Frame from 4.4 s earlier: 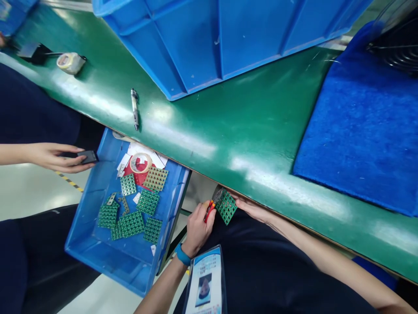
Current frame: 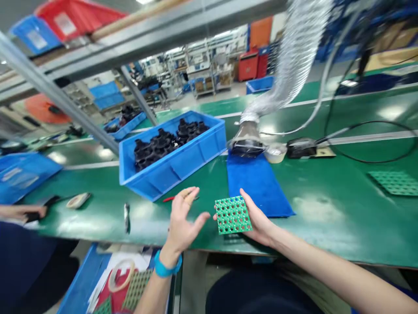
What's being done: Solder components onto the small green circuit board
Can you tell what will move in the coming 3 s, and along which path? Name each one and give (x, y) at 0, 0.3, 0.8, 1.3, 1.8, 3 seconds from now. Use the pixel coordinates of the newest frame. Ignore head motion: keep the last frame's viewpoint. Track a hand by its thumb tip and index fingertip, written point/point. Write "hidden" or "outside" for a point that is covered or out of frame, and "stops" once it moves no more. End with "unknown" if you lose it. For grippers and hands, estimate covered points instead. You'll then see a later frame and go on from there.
small green perforated circuit board: (233, 215) (251, 184) (241, 160) (221, 159) (209, 155) (195, 156)
left hand: (208, 210)/(200, 188) (249, 200)/(245, 169) (233, 161)/(246, 163) (213, 162)/(229, 157) (205, 157)/(217, 155) (186, 155)/(205, 153)
right hand: (237, 191)/(216, 207) (256, 162)/(235, 171) (274, 161)/(257, 167) (254, 184)/(248, 187) (253, 188)/(247, 192) (252, 196)/(244, 195)

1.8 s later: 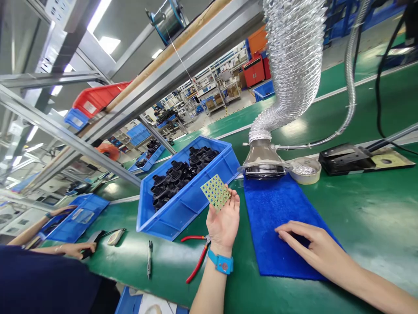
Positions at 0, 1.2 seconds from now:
small green perforated circuit board: (216, 192) (201, 195)
left hand: (211, 198)/(227, 189) (191, 198)/(213, 188)
right hand: (278, 233)/(273, 235) (279, 246)/(269, 240)

